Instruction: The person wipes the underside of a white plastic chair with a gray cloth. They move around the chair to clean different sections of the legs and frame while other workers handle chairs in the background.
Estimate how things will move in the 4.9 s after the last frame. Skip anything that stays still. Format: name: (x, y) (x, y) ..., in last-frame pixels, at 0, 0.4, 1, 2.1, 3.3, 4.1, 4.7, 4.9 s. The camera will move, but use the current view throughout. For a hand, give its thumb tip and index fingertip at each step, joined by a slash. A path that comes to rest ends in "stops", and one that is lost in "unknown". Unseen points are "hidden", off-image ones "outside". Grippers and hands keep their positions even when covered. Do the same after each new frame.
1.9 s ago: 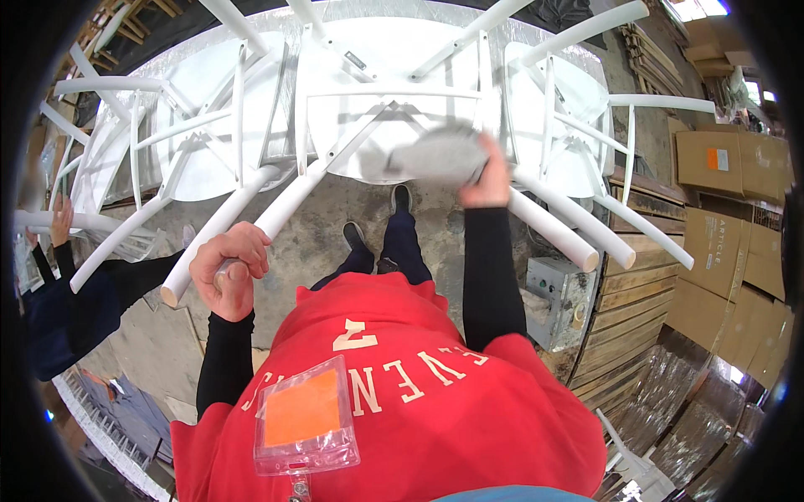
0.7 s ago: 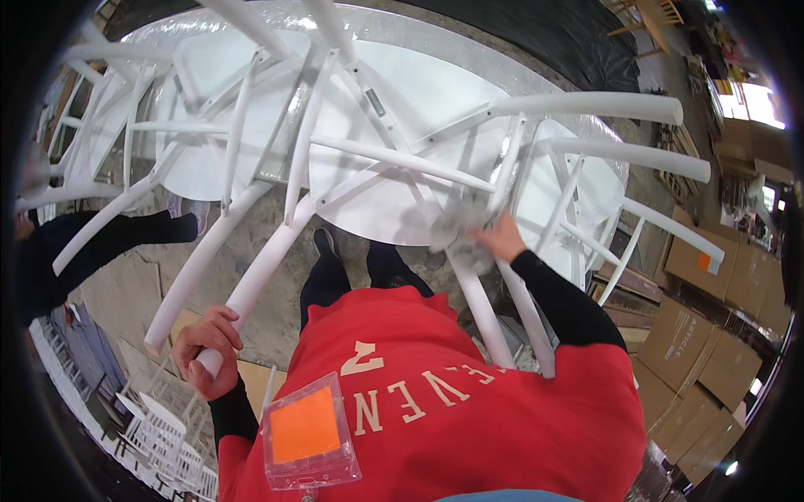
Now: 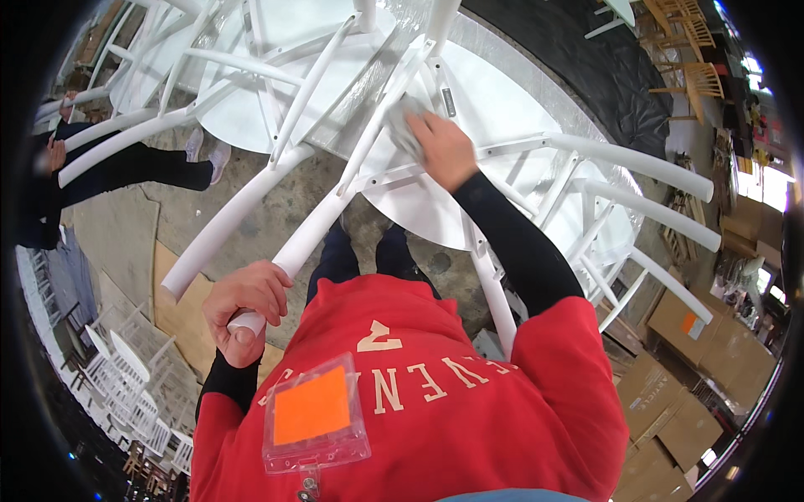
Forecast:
gray cloth: (404, 127) (459, 188) (342, 181) (359, 177) (446, 183) (471, 155) (451, 78) (436, 73)
white spindle-back chair: (442, 157) (414, 155) (397, 168) (402, 155) (456, 183) (464, 159) (456, 153) (450, 149)
left hand: (250, 335)/(271, 319) (257, 337)/(276, 323) (249, 335)/(277, 314) (276, 354)/(280, 325) (270, 351)/(272, 331) (240, 286)/(245, 279) (228, 284)/(235, 277) (232, 284)/(239, 280)
right hand: (424, 148)/(413, 126) (469, 190)/(464, 178) (353, 185)/(339, 175) (374, 202)/(375, 178) (441, 182)/(469, 170) (474, 146)/(484, 145) (445, 88)/(451, 75) (428, 116)/(426, 95)

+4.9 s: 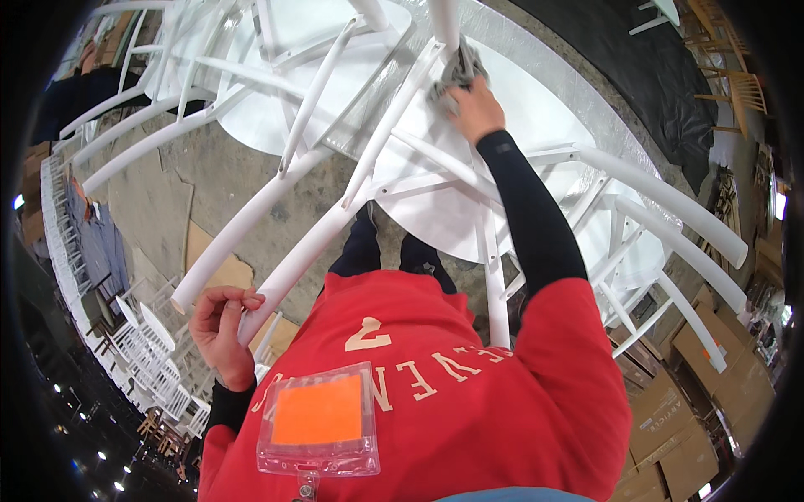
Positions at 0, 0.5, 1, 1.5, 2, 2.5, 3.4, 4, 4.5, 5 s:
gray cloth: (457, 73) (453, 73) (453, 84) (427, 92) (394, 199) (407, 205) (536, 180) (519, 222) (506, 174) (497, 59)
white spindle-back chair: (455, 169) (450, 172) (444, 171) (433, 179) (452, 178) (459, 187) (472, 190) (473, 185) (453, 170) (462, 169)
left hand: (232, 299)/(238, 296) (231, 302)/(239, 300) (236, 299)/(244, 291) (252, 304)/(258, 300) (266, 316)/(276, 320) (255, 310)/(265, 314) (244, 315)/(253, 323) (245, 322)/(253, 332) (265, 331)/(274, 341) (250, 324)/(260, 327)
right hand: (447, 119)/(447, 96) (441, 82)/(447, 67) (452, 98)/(459, 85) (432, 106)/(443, 92) (410, 196)/(422, 192) (409, 225)/(409, 208) (514, 172)/(536, 170) (506, 224)/(520, 220) (521, 189)/(532, 172) (483, 75)/(476, 58)

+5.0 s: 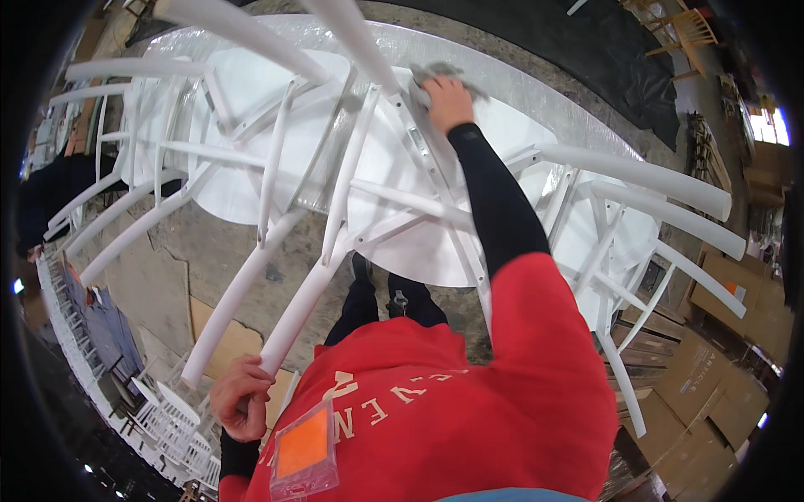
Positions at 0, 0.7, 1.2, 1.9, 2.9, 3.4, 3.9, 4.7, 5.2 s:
gray cloth: (440, 82) (550, 126) (393, 131) (402, 145) (383, 128) (373, 120) (350, 138) (341, 167) (341, 167)
white spindle-back chair: (427, 201) (445, 199) (423, 204) (421, 206) (416, 207) (422, 201) (459, 220) stops
left hand: (257, 388)/(266, 389) (254, 382)/(260, 383) (261, 391)/(268, 386) (265, 390)/(267, 386) (281, 391)/(276, 389) (280, 391)/(274, 390) (269, 366)/(273, 363) (187, 323)/(204, 303) (422, 362)/(416, 342)
right hand: (430, 101)/(420, 86) (519, 133)/(527, 123) (396, 143)/(380, 135) (406, 177)/(401, 170) (403, 140)/(403, 132) (382, 124)/(376, 118) (379, 134)/(386, 116) (455, 373)/(454, 373) (550, 375)/(557, 363)

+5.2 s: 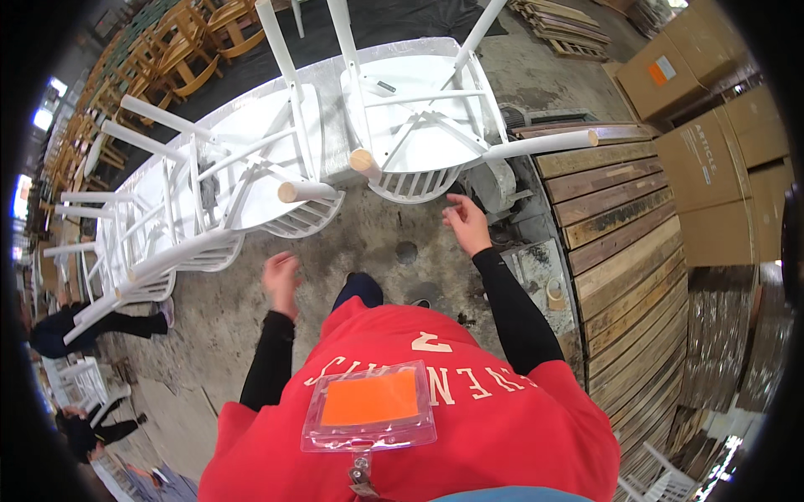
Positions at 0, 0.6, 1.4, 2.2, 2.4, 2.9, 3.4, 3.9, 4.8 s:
white spindle-back chair: (421, 119) (423, 98) (454, 77) (701, 154) (726, 197) (734, 227) (732, 226) (732, 217) (697, 200)
left hand: (288, 259)/(280, 250) (387, 139)/(378, 147) (382, 201)/(383, 207) (687, 41)/(679, 29) (766, 158)/(761, 148) (768, 246)/(773, 234) (760, 225)/(764, 214) (751, 224)/(760, 214) (271, 285)/(275, 282)
right hand: (447, 208)/(447, 196) (419, 178)/(418, 138) outside (720, 236)/(715, 231) (700, 284)/(702, 270) (718, 272)/(723, 291) (709, 276)/(707, 282) (699, 279)/(700, 281) (388, 176)/(385, 196)

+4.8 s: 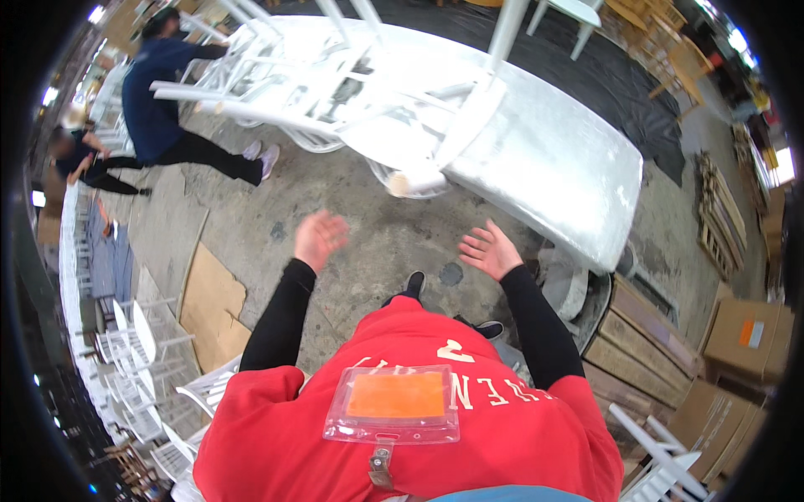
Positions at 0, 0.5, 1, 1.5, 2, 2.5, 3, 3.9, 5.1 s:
gray cloth: hidden hidden (346, 83) (346, 83) (346, 83) (346, 83) (352, 81) (313, 96) (452, 153)
white spindle-back chair: (408, 119) (391, 109) (484, 160) (567, 198) (558, 187) stops
white spindle-back chair: (308, 94) (308, 94) (308, 94) (308, 94) (308, 94) (308, 94) (308, 94) (293, 80) (402, 112)
left hand: (324, 214)/(329, 213) (231, 89)/(242, 88) (317, 165)/(311, 168) (490, 187)/(482, 188) (418, 247)/(414, 227) (221, 202)/(227, 220) (212, 157)/(215, 167) (183, 91)/(187, 91) (259, 100)/(262, 106)
right hand: (489, 221)/(472, 231) (418, 164)/(415, 165) (547, 235)/(535, 237) (607, 283)/(588, 286) (561, 291)/(544, 290) (421, 238)/(423, 240) (347, 89)/(353, 64) (312, 78)/(319, 82) (463, 124)/(467, 132)

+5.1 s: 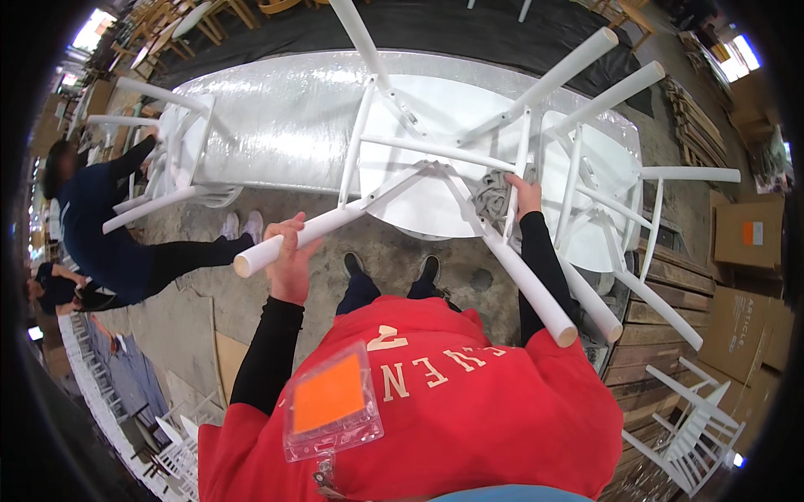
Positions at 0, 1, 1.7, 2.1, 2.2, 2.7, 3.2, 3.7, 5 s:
gray cloth: (498, 196) (288, 257) (341, 218) (307, 259) (322, 230) (581, 324) (551, 287) (547, 319) (489, 253)
white spindle-back chair: (433, 163) (376, 188) (403, 188) (406, 199) (414, 197) (424, 195) (431, 194) (439, 184) (429, 173)
left hand: (290, 229)/(291, 229) (250, 267)/(246, 219) (273, 264)/(277, 208) (272, 259)/(274, 207) (283, 251)/(288, 210) (290, 248)/(309, 237) (296, 247)/(304, 241) (297, 245)/(306, 239) (306, 244)/(316, 236)
right hand: (510, 170)/(509, 171) (295, 288)/(281, 252) (332, 243)/(330, 203) (280, 261)/(280, 238) (321, 240)/(326, 217) (545, 311)/(563, 307) (528, 273)/(553, 269) (526, 292)/(550, 289) (487, 231)/(487, 244)

